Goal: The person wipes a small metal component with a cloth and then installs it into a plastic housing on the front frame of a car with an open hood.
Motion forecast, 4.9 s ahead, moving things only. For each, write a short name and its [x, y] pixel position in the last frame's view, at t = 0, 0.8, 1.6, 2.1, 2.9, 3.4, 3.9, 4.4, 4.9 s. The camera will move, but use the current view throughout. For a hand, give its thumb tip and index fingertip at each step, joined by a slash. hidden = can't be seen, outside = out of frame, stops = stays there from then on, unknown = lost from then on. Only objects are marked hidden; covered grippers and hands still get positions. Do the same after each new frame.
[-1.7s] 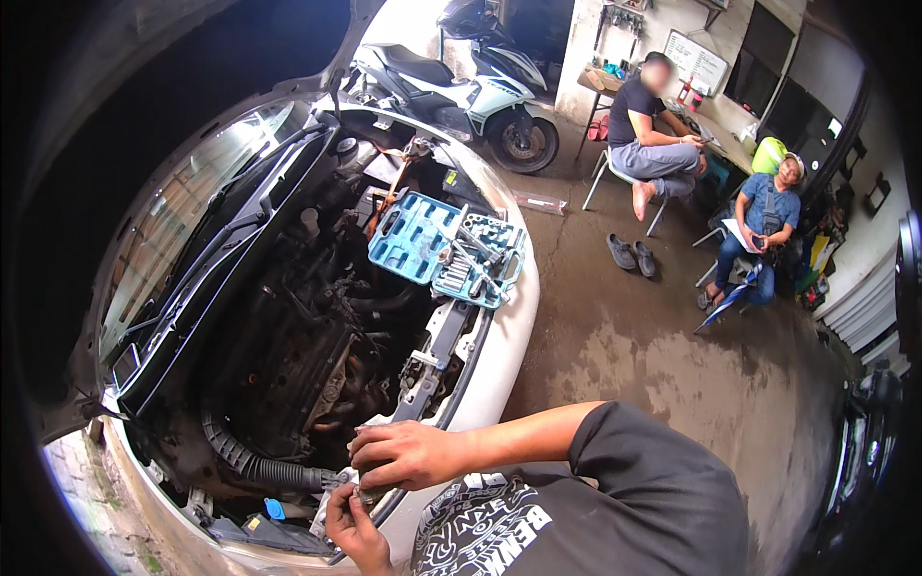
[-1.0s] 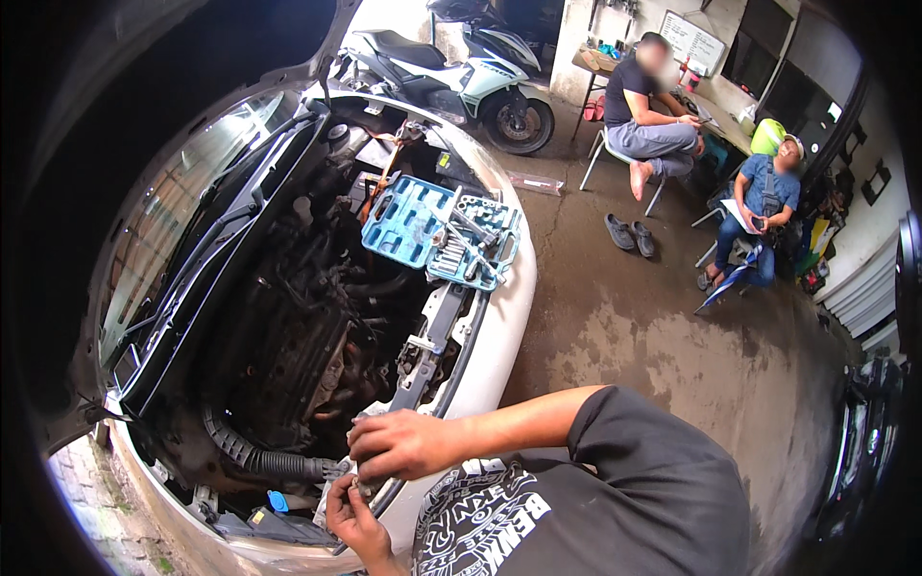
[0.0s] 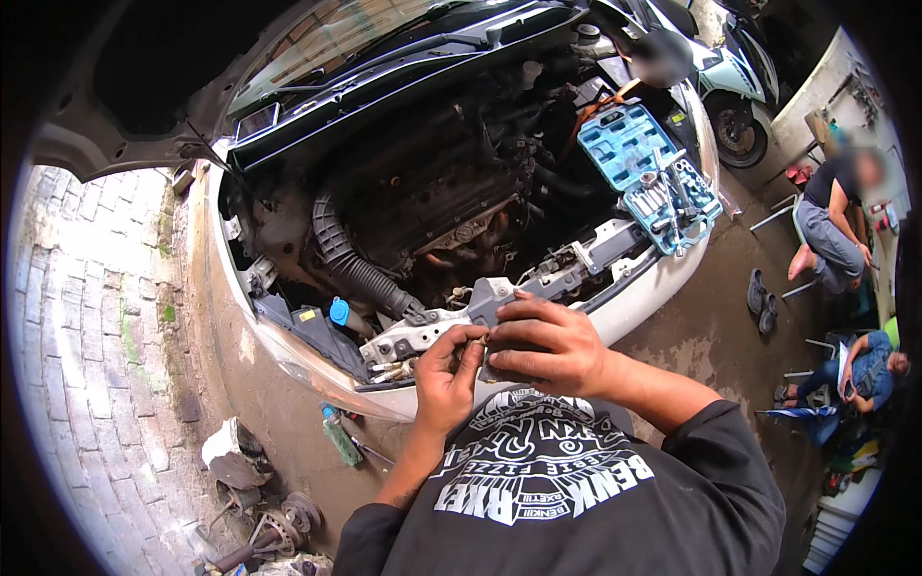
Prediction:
metal spark plug: [478, 340] [478, 339] [480, 343] [476, 345] [479, 360] [511, 457] [475, 365] [472, 360] [468, 358]
dark gray abrasive cloth: [497, 360] [513, 325] [521, 287] [515, 280] [535, 279] [583, 317] [502, 356] [492, 356] [487, 349]
left hand: [478, 341]/[484, 329] [472, 343]/[480, 328] [482, 351]/[482, 331] [477, 356]/[482, 335] [475, 370]/[484, 352] [502, 466]/[521, 440] [478, 376]/[471, 349] [472, 367]/[473, 345] [467, 364]/[471, 345]
right hand: [515, 358]/[501, 349] [526, 328]/[513, 315] [540, 300]/[526, 282] [520, 314]/[510, 298] [541, 295]/[532, 280] [585, 334]/[583, 300] [515, 395]/[501, 369] [512, 395]/[499, 373] [512, 375]/[500, 351]

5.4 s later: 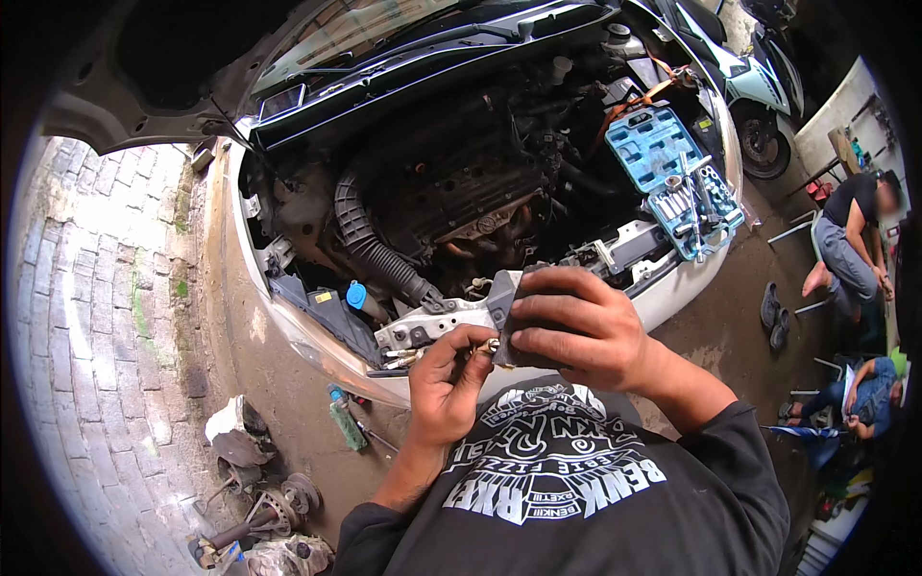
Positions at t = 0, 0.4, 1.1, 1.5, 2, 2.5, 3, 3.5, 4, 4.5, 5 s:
dark gray abrasive cloth: [510, 328] [507, 353] [505, 357] [500, 359] [498, 360] [503, 352] [504, 332] [501, 325] [504, 327] [502, 342] [495, 351]
left hand: [486, 355]/[491, 337] [483, 354]/[492, 336] [481, 352]/[492, 341] [477, 357]/[495, 347] [476, 354]/[497, 347] [465, 346]/[493, 350] [475, 352]/[495, 344] [480, 342]/[488, 329] [480, 345]/[488, 331] [486, 351]/[491, 335] [481, 342]/[487, 330]
right hand: [540, 366]/[523, 341] [535, 376]/[518, 357] [536, 380]/[516, 361] [532, 397]/[509, 383] [528, 384]/[506, 372] [531, 367]/[513, 356] [525, 362]/[509, 341] [521, 347]/[509, 326] [527, 348]/[510, 328] [527, 365]/[509, 349] [522, 359]/[504, 347]

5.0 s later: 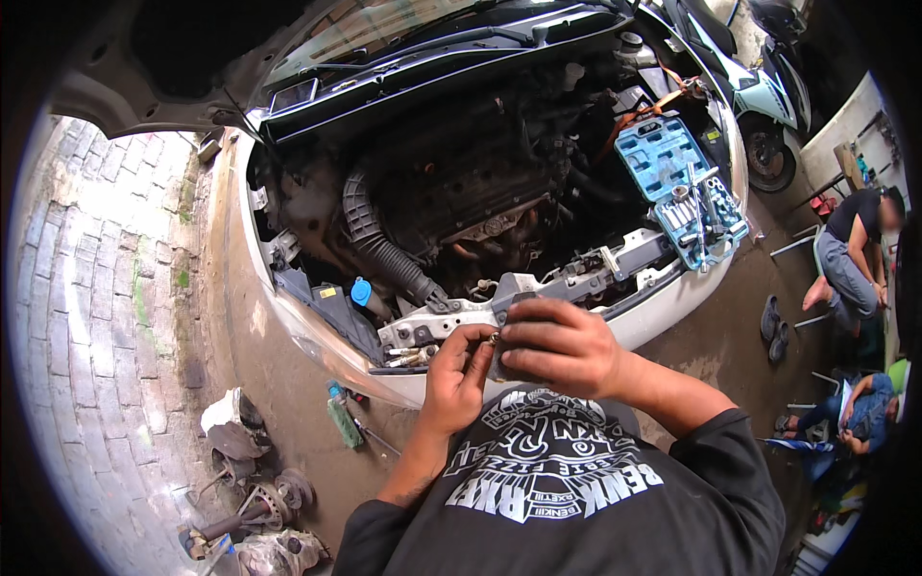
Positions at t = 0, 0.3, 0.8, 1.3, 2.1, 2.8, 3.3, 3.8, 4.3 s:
dark gray abrasive cloth: [503, 350] [502, 346] [501, 336] [506, 319] [518, 342] [507, 330] [505, 336] [501, 351] [495, 359]
left hand: [488, 342]/[494, 330] [488, 343]/[493, 330] [482, 346]/[494, 336] [479, 350]/[496, 347] [495, 358]/[488, 343] [486, 356]/[478, 346] [490, 352]/[486, 337] [486, 346]/[492, 334] [477, 341]/[493, 337]
right hand: [529, 359]/[512, 347] [532, 361]/[511, 348] [528, 353]/[510, 340] [537, 333]/[515, 319] [526, 371]/[518, 350] [523, 354]/[511, 334] [531, 359]/[514, 344] [525, 363]/[506, 351] [523, 369]/[502, 361]

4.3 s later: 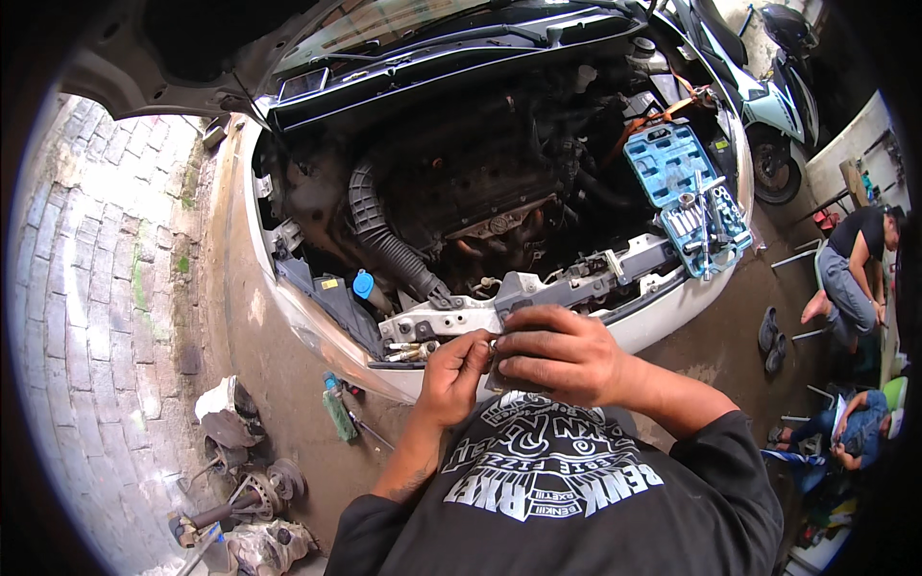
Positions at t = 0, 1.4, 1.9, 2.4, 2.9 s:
metal spark plug: [490, 344] [501, 355] [500, 347] [497, 342] [488, 363]
dark gray abrasive cloth: [500, 359] [516, 362] [513, 357] [574, 286] [580, 303]
right hand: [527, 370]/[507, 361] [526, 391]/[516, 376] [524, 381]/[513, 369] [571, 288]/[566, 276] [581, 310]/[578, 293]

